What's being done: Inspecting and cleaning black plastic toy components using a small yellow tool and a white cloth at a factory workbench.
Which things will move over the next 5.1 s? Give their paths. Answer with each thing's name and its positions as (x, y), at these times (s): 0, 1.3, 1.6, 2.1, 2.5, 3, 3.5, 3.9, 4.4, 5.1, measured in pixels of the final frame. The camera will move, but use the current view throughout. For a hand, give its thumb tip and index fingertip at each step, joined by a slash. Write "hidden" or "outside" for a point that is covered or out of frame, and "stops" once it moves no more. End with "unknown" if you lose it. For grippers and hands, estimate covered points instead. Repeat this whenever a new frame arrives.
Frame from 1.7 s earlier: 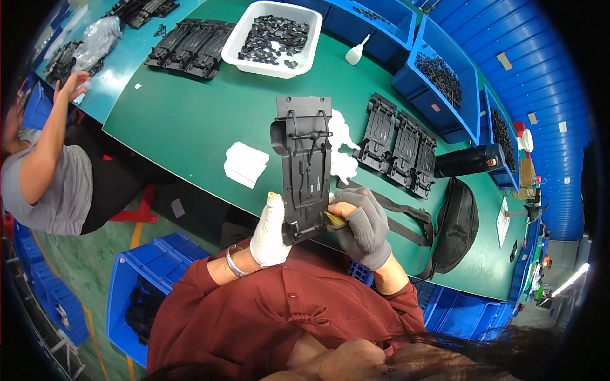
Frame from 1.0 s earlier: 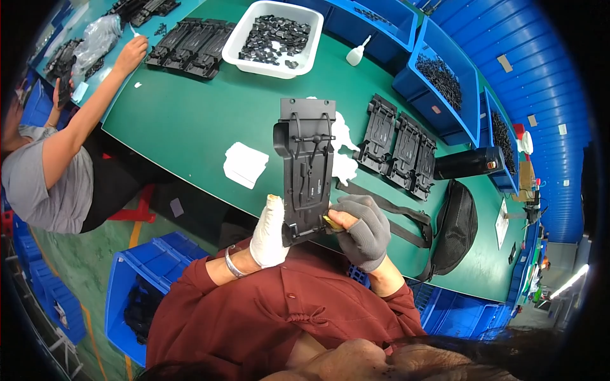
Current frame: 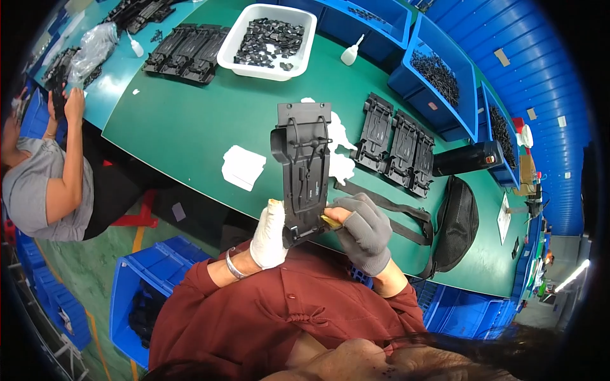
black plastic toy car chassis: (304, 173) (285, 165) (190, 161) (171, 175) (178, 171) (178, 174) (179, 173) (186, 172) (198, 171) (201, 169)
small yellow scraping tool: (329, 221) (330, 224) (310, 193) (252, 168) (254, 167) (256, 166) (258, 165) (269, 166) (269, 180) (262, 145)
left hand: (268, 198)/(315, 192) (244, 185)/(304, 180) (170, 193)/(219, 164) (160, 203)/(196, 175) (166, 199)/(205, 173) (166, 201)/(204, 175) (167, 201)/(203, 173) (165, 202)/(213, 175) (175, 195)/(224, 176) (174, 197)/(227, 171)
right hand: (334, 223)/(330, 208) (331, 220)/(333, 211) (315, 200)/(309, 188) (263, 168)/(255, 163) (258, 170)/(253, 164) (251, 175)/(247, 168) (267, 166)/(259, 162) (276, 167)/(269, 162) (280, 182)/(273, 177) (268, 146)/(268, 143)

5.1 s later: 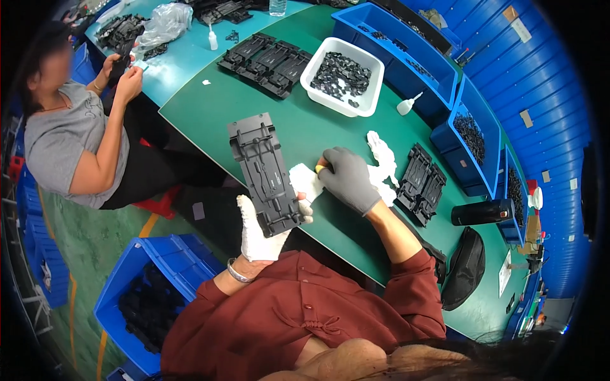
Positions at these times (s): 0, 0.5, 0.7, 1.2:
black plastic toy car chassis: (265, 175) (278, 175) (291, 179) (308, 186)
small yellow scraping tool: (319, 169) (336, 206) (344, 220) (341, 235)
left hand: (231, 194)/(288, 183) (247, 190)/(300, 183) (257, 196)/(311, 188) (274, 203)/(326, 199)
right hand: (325, 170)/(325, 167) (340, 207)/(339, 200) (343, 218)/(345, 210) (344, 233)/(343, 223)

